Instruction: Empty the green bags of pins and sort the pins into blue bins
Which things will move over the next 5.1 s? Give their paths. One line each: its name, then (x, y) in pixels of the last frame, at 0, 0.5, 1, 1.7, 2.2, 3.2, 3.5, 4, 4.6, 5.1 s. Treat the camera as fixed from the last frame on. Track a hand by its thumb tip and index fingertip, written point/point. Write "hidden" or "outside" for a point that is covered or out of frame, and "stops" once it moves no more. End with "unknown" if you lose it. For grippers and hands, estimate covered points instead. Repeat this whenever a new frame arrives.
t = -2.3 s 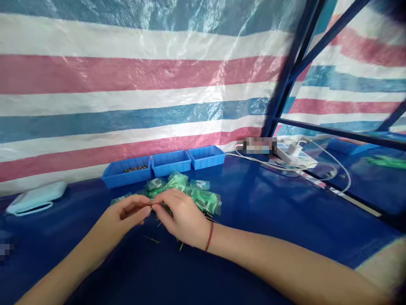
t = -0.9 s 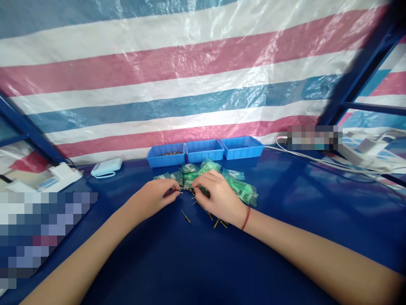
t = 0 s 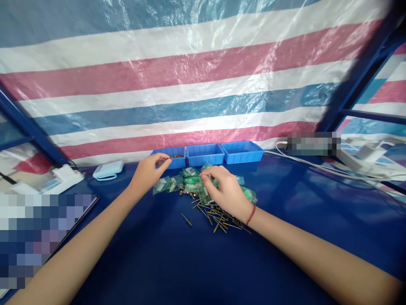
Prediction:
green plastic bag of pins: (247, 195) (247, 195) (236, 185) (160, 180) (172, 190) (166, 198) stops
pale green plastic bag of pins: hidden hidden hidden (227, 189) (227, 189) (232, 187) (232, 187) (230, 182) (164, 175) (172, 181)
left hand: (171, 162)/(171, 161) (182, 190)/(179, 173) (166, 184)/(171, 182) (158, 172)/(162, 164) (172, 183)/(174, 175) (176, 190)/(176, 177) (176, 190)/(176, 177) (176, 191)/(176, 178) (157, 172)/(159, 165) (171, 183)/(172, 172)
right hand: (205, 175)/(201, 179) (231, 184)/(230, 177) (239, 194)/(227, 176) (159, 183)/(166, 170) (238, 204)/(241, 191) (232, 193)/(232, 183) (233, 191)/(232, 186) (224, 187)/(231, 180) (162, 170)/(166, 171) (175, 193)/(180, 191)

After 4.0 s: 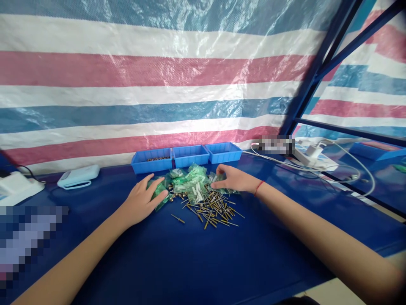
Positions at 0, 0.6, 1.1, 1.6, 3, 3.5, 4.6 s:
pale green plastic bag of pins: (217, 179) (151, 176) (159, 183) (163, 179) stops
left hand: (165, 192)/(163, 179) (143, 173)/(144, 166) (159, 184)/(159, 174) (166, 182)/(167, 178) (169, 183)/(168, 183) (182, 191)/(183, 193) (186, 193)/(187, 193)
right hand: (211, 184)/(217, 178) (149, 171)/(153, 172) (165, 194)/(169, 192) (175, 193)/(175, 196) (187, 195)/(182, 196) (189, 198)/(179, 190) (194, 191)/(188, 187)

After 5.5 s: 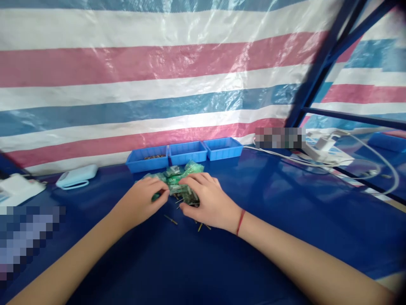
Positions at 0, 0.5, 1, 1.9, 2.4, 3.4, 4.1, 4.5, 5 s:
translucent green plastic bag: (189, 195) (185, 195) (187, 198) (188, 194) (184, 187) (183, 189) (187, 193) (189, 193) (182, 197)
small metal pin: hidden hidden hidden hidden hidden (167, 194) (175, 189) (178, 187) (145, 152)
left hand: (167, 192)/(167, 196) (169, 199)/(173, 197) (169, 198)/(170, 199) (176, 187)/(177, 193) (165, 182)/(165, 182) (164, 195)/(165, 194) (174, 191)/(170, 193) (176, 189)/(178, 186) (147, 155)/(146, 150)
right hand: (183, 203)/(179, 186) (181, 199)/(177, 191) (182, 202)/(179, 194) (181, 190)/(177, 195) (182, 190)/(177, 181) (184, 190)/(177, 187) (180, 192)/(174, 192) (182, 189)/(177, 193) (183, 192)/(177, 194)

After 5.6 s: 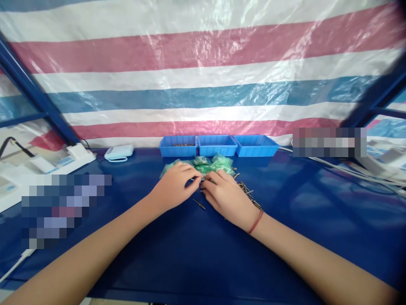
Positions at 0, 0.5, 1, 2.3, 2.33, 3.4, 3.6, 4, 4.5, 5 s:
left hand: (199, 178)/(203, 179) (207, 178)/(208, 179) (204, 169)/(206, 169) (201, 176)/(204, 177) (201, 176)/(204, 177) (189, 166)/(193, 157) (199, 175)/(204, 173) (209, 173)/(210, 172) (212, 171)/(209, 172) (211, 175)/(211, 174)
right hand: (204, 189)/(203, 189) (212, 180)/(207, 186) (217, 177)/(215, 171) (212, 181)/(208, 181) (212, 181)/(208, 181) (208, 181)/(209, 178) (208, 179)/(208, 182) (213, 174)/(211, 177) (216, 173)/(211, 173) (218, 174)/(212, 171)

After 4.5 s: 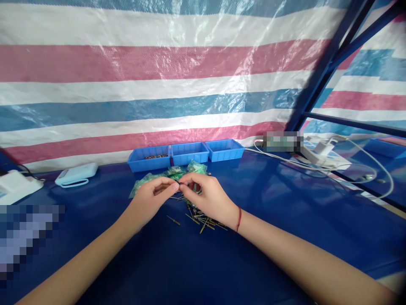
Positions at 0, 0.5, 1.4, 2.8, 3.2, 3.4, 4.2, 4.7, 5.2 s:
left hand: (179, 185)/(178, 186) (178, 189)/(179, 187) (168, 179)/(172, 178) (178, 188)/(178, 192) (177, 187)/(178, 191) (176, 191)/(178, 186) (165, 161)/(164, 157) (176, 191)/(178, 188) (179, 196)/(180, 194)
right hand: (182, 186)/(177, 187) (183, 188)/(177, 185) (179, 196)/(181, 195) (183, 188)/(183, 188) (181, 188)/(181, 185) (183, 188)/(179, 183) (184, 194)/(186, 190) (185, 192)/(185, 195) (184, 192)/(186, 196)

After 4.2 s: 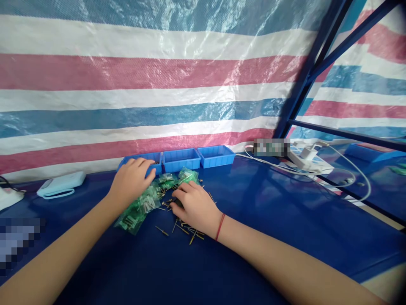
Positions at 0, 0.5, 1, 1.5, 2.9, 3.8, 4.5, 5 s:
small metal pin: hidden hidden (170, 202) (170, 198) (145, 157) hidden hidden hidden
left hand: (154, 170)/(154, 165) (165, 200)/(167, 197) (167, 205)/(169, 203) (167, 202)/(169, 201) (147, 161)/(146, 158) (161, 195)/(165, 192) (163, 198)/(168, 195) (166, 196)/(167, 195)
right hand: (173, 203)/(175, 199) (174, 201)/(174, 204) (173, 201)/(175, 204) (173, 199)/(170, 200) (164, 213)/(165, 206) (165, 211)/(166, 211) (165, 210)/(168, 211) (168, 201)/(167, 202)

